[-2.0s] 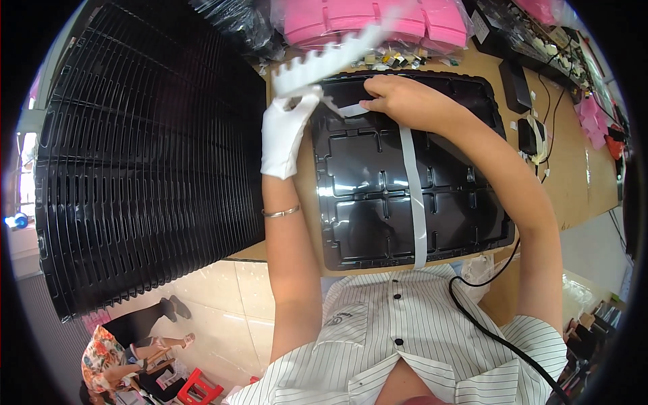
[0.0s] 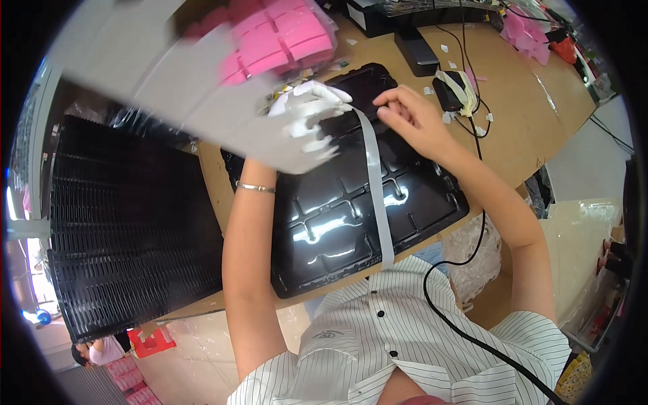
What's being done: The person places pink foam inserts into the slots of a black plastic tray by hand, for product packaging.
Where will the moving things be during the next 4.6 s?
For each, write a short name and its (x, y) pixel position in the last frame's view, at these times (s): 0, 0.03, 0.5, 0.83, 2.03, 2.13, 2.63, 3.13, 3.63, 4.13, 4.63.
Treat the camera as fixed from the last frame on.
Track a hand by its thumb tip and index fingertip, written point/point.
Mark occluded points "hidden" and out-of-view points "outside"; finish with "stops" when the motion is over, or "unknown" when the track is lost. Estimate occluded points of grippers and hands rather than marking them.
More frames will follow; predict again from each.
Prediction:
white adhesive tab strip: (304, 137) (294, 134) (309, 103) (310, 98) (331, 85) (335, 75) (345, 101) (267, 276) (260, 279) stops
left hand: (327, 108)/(331, 108) (329, 98)/(333, 101) (333, 101)/(336, 102) (328, 105)/(329, 109) (334, 81)/(336, 82) (335, 82)/(337, 84) (332, 116)/(335, 123) (287, 281)/(281, 266) (282, 282)/(280, 270) (260, 283)/(258, 278) (266, 282)/(263, 277)
right hand: (372, 126)/(375, 111) (371, 124)/(377, 105) (393, 109)/(380, 102) (397, 110)/(378, 103) (374, 110)/(364, 96) (378, 103)/(371, 89) (385, 138)/(378, 139) (332, 288)/(328, 287) (327, 286)/(326, 277) (319, 301)/(316, 298) (306, 234)/(309, 227)

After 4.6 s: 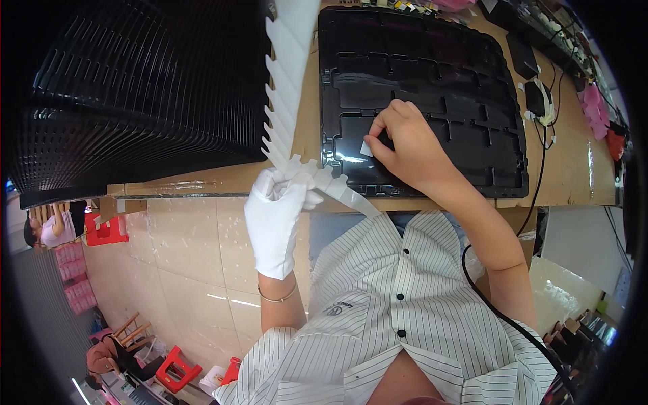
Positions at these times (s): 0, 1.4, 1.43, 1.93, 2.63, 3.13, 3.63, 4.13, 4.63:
white adhesive tab strip: (289, 167) (287, 167) (287, 166) (412, 145) (462, 119) (479, 117) (497, 115) (537, 46) (537, 46)
small white backing tab: (367, 147) (379, 176) (393, 167) (446, 192) hidden hidden hidden hidden hidden
left hand: (302, 175)/(298, 170) (306, 173)/(301, 162) (309, 173)/(304, 161) (387, 162)/(381, 151) (417, 151)/(418, 145) (423, 150)/(418, 147) (428, 187)/(420, 158) (402, 203)/(407, 166) (406, 195)/(403, 162)
right hand: (372, 141)/(379, 136) (385, 175)/(394, 171) (394, 167)/(402, 164) (429, 179)/(423, 173) (501, 159)/(507, 158) (499, 157)/(506, 158) (539, 218)/(540, 220) (529, 226)/(532, 225) (519, 179)/(524, 176)

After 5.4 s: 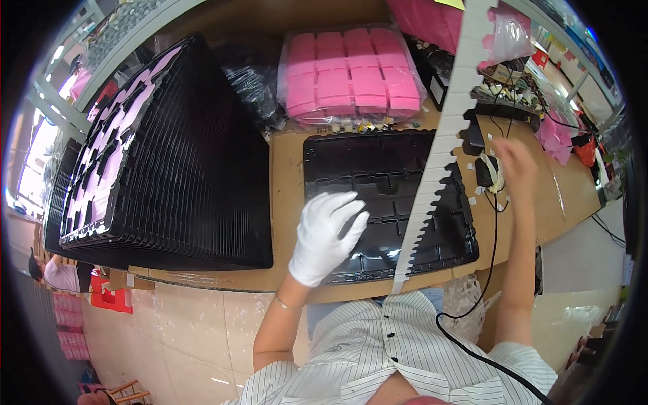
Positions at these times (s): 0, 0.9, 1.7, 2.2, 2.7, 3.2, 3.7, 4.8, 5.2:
black plastic tray: (388, 202) (388, 202) (388, 202) (388, 202) (388, 202) (388, 202) (388, 202) (395, 205) (359, 180)
pink foam insert sheet: (349, 69) (357, 67) (366, 96) (365, 97) (389, 198) (392, 202) (390, 208) (394, 204) (349, 169)
left hand: (362, 219)/(359, 205) (413, 135)/(414, 120) (301, 138)/(303, 136) (296, 133)/(292, 133) (335, 245)/(328, 228) (330, 248)/(321, 231) (358, 166)/(353, 160) (324, 242)/(296, 218) (233, 272)/(177, 227)
right hand: (501, 149)/(501, 145) (412, 79)/(416, 76) (447, 139)/(444, 135) (431, 136)/(428, 137) (462, 226)/(470, 212) (466, 224)/(470, 215) (419, 161)/(421, 155) (477, 218)/(478, 191) (511, 225)/(506, 196)

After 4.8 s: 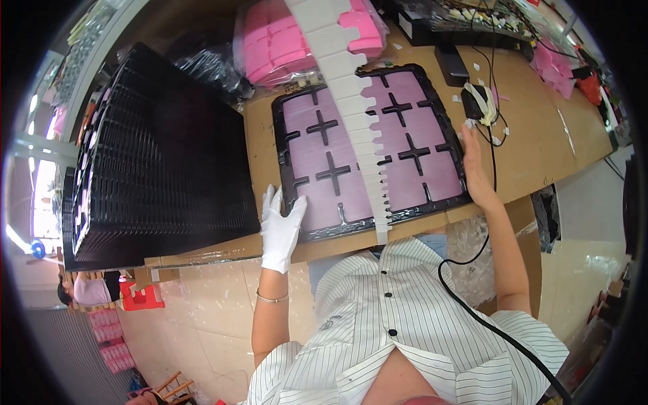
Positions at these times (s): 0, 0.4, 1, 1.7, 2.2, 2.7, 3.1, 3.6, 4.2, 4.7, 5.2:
white adhesive tab strip: (359, 132) (359, 132) (359, 132) (359, 132) (283, 174) (256, 153) (256, 150) (262, 130) (268, 114) (288, 112) (279, 111)
black plastic tray: (371, 152) (272, 138) (91, 171) (87, 156) hidden hidden hidden hidden hidden hidden hidden
pink foam insert sheet: (371, 152) (278, 128) (91, 170) (85, 156) hidden hidden hidden hidden hidden hidden hidden
left hand: (303, 202)/(274, 184) (190, 243)/(142, 215) (57, 203)/(54, 191) (342, 204)/(310, 153) (319, 170)/(318, 169) (271, 147)/(275, 149) (264, 146)/(265, 147) (270, 136)/(266, 124) (276, 121)/(279, 114) (291, 106)/(293, 106) (282, 106)/(282, 109)
right hand: (463, 154)/(462, 125) (503, 159)/(494, 128) (493, 155)/(480, 128) (413, 195)/(406, 187) (362, 199)/(361, 189) (311, 151)/(308, 144) (312, 120)/(315, 114) (313, 133)/(306, 140) (318, 126)/(315, 121) (326, 117)/(320, 113) (322, 124)/(308, 126)

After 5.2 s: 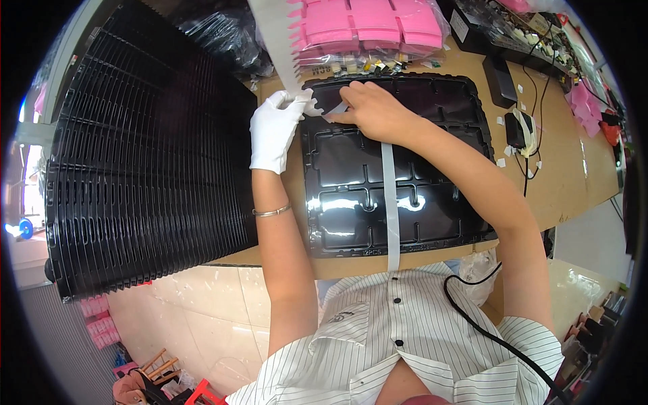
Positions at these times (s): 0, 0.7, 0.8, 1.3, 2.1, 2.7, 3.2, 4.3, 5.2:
white adhesive tab strip: (307, 99) (364, 103) (363, 117) (337, 125) (327, 124) (326, 129) (322, 128) (314, 130) (311, 133)
small white backing tab: hidden hidden hidden (446, 102) (451, 104) (447, 105) (464, 114) hidden hidden
left hand: (308, 91)/(306, 94) (349, 106)/(352, 101) (348, 116)/(351, 109) (327, 125)/(327, 124) (324, 124)/(324, 127) (325, 128)/(327, 127) (322, 128)/(322, 123) (314, 132)/(311, 133) (311, 142)/(305, 137)
right hand: (352, 118)/(334, 117) (393, 138)/(396, 136) (398, 161)/(401, 157) (445, 98)/(454, 99) (456, 99)/(460, 100) (448, 100)/(453, 99) (466, 111)/(466, 112) (462, 81)/(459, 88) (455, 97)/(451, 92)

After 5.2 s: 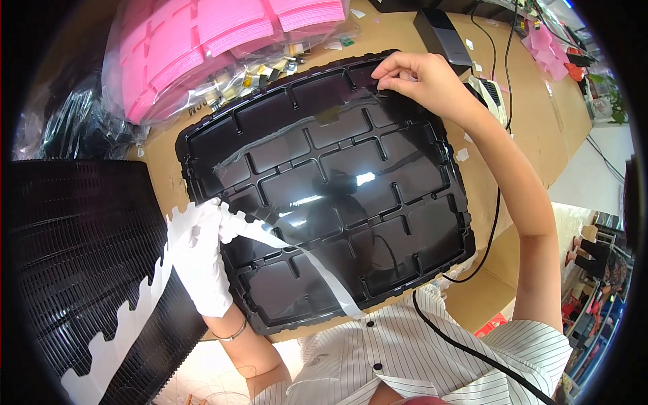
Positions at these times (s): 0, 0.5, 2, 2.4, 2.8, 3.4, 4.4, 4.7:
white adhesive tab strip: (197, 215) (199, 215) (205, 219) (200, 225) (246, 274) (229, 301) (234, 297) (286, 278)
small white backing tab: hidden hidden hidden hidden hidden (287, 270) (325, 284) (359, 299)
left hand: (209, 211)/(204, 201) (211, 211)/(206, 202) (217, 217)/(215, 208) (223, 223)/(221, 212) (249, 280)/(250, 272) (232, 301)/(233, 296) (244, 301)/(243, 290) (291, 288)/(287, 282)
right hand: (386, 80)/(380, 74) (386, 84)/(372, 67) (383, 75)/(382, 58) (376, 68)/(372, 70) (309, 293)/(307, 278) (284, 262)/(288, 255) (321, 277)/(327, 273) (335, 283)/(323, 275)

